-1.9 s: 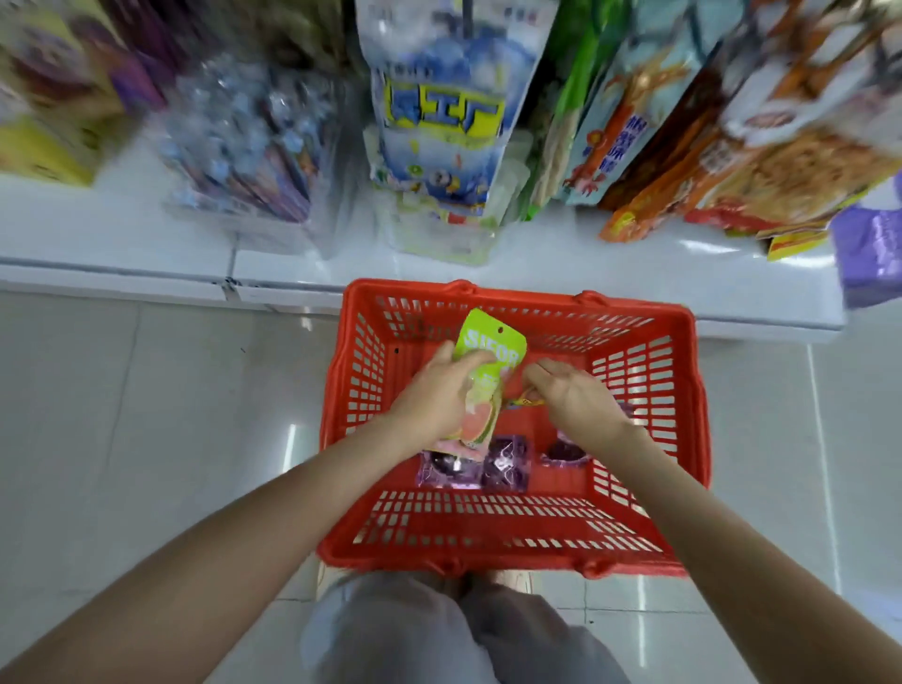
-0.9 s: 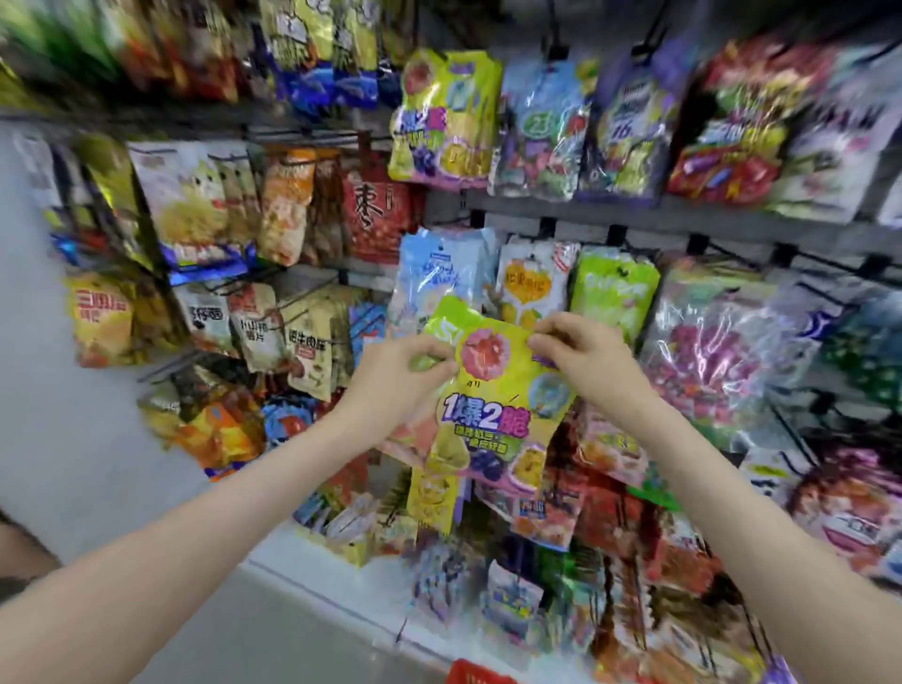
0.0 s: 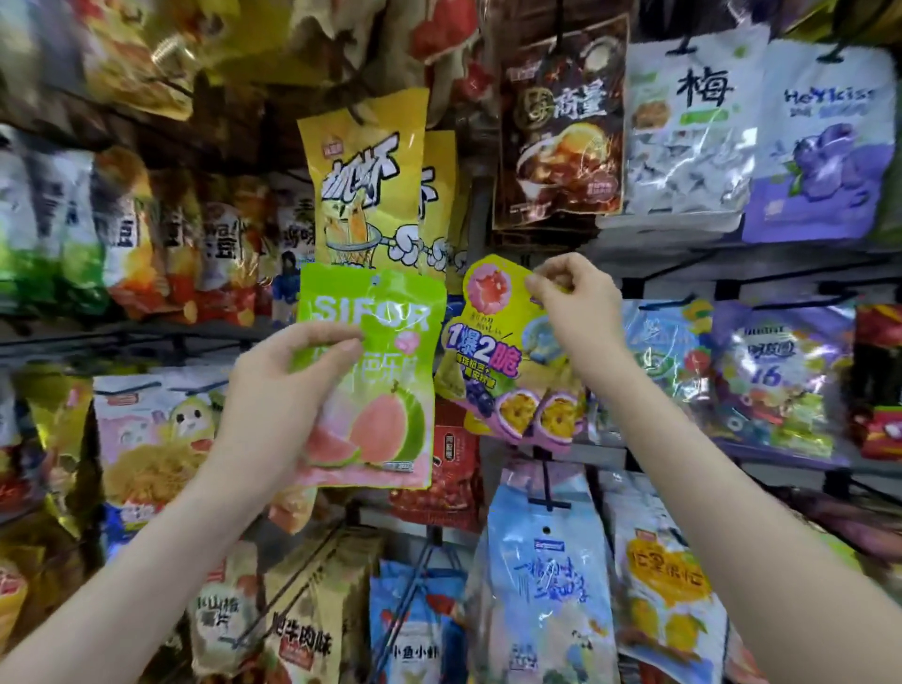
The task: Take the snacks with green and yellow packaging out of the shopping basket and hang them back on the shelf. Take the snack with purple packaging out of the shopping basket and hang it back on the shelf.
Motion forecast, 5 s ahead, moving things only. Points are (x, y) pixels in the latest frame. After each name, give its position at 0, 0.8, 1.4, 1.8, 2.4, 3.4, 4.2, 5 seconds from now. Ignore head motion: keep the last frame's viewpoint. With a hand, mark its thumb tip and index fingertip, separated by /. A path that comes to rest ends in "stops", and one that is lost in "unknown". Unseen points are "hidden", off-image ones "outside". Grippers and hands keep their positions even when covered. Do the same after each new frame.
green guava candy pouch: (368, 378) (533, 452) outside (823, 651) (788, 615) hidden hidden hidden
yellow fruit candy pouch: (507, 355) (527, 326) (502, 360) stops
left hand: (360, 340)/(359, 329) (529, 426)/(541, 421) outside/(809, 625) (750, 671)/(726, 565) (729, 654)/(714, 554) outside outside outside
right hand: (527, 277)/(531, 277) (590, 309)/(588, 298) (879, 625)/(888, 638) (854, 578)/(854, 578) (837, 592)/(858, 570) outside outside outside

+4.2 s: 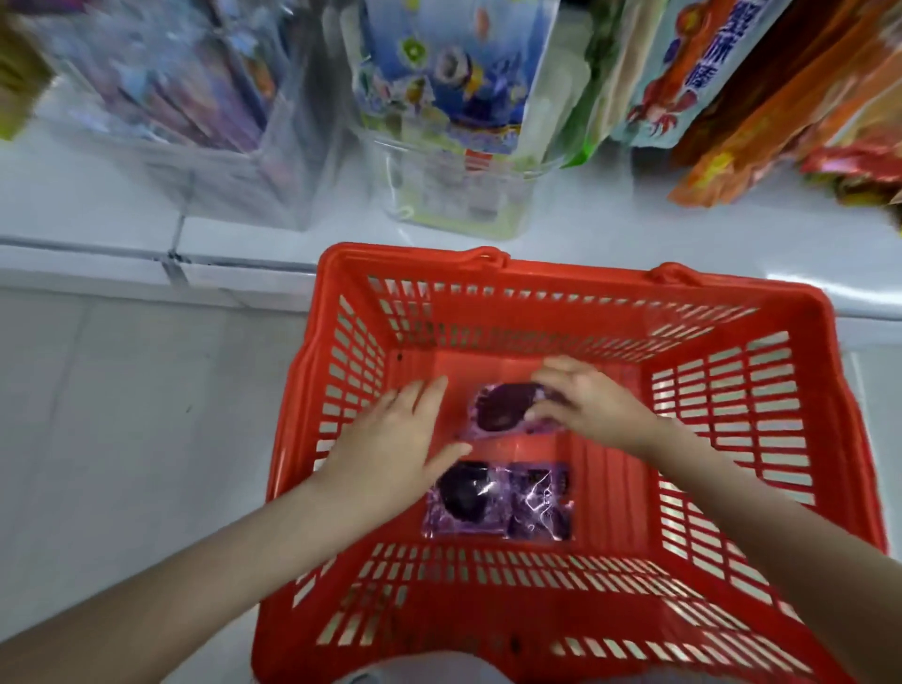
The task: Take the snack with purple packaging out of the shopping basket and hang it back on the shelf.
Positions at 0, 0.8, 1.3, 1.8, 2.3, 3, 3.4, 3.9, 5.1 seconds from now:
purple snack packet: (498, 501) (397, 322) hidden hidden hidden hidden hidden hidden hidden
purple snack packet: (519, 409) (595, 414) hidden hidden hidden hidden hidden hidden hidden
left hand: (467, 441)/(444, 366) (298, 241)/(284, 207) unknown
right hand: (520, 413)/(529, 396) (637, 427)/(606, 366) unknown

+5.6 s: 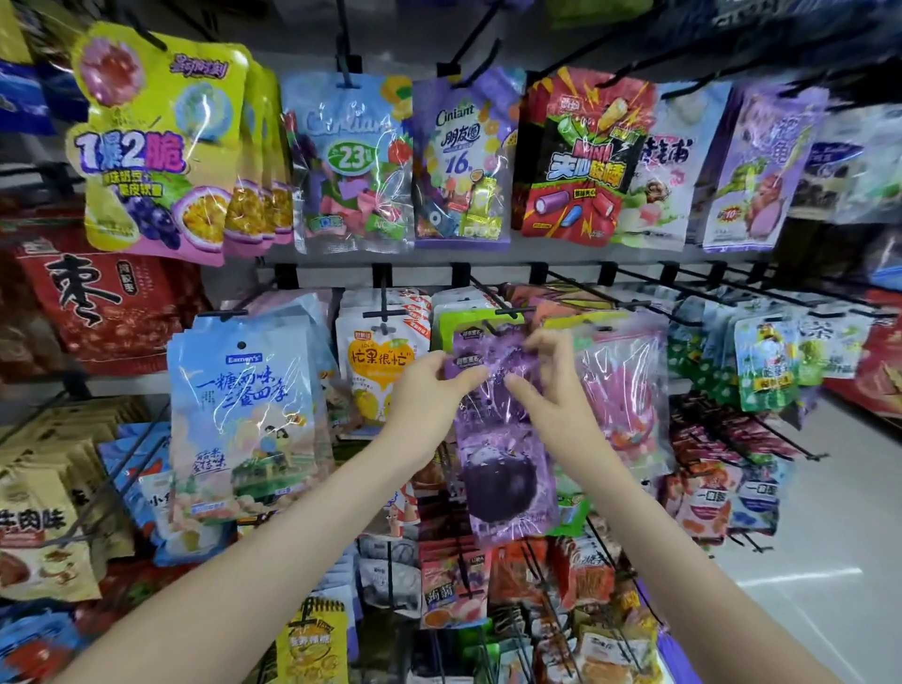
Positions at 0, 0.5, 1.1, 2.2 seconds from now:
purple snack packet: (498, 440) (506, 419) (500, 412) (498, 422)
left hand: (485, 364)/(471, 369) (485, 347)/(475, 357) (479, 339)/(469, 344) (483, 350)/(471, 335)
right hand: (505, 376)/(513, 347) (529, 362)/(504, 332) (524, 356)/(505, 317) (501, 353)/(504, 320)

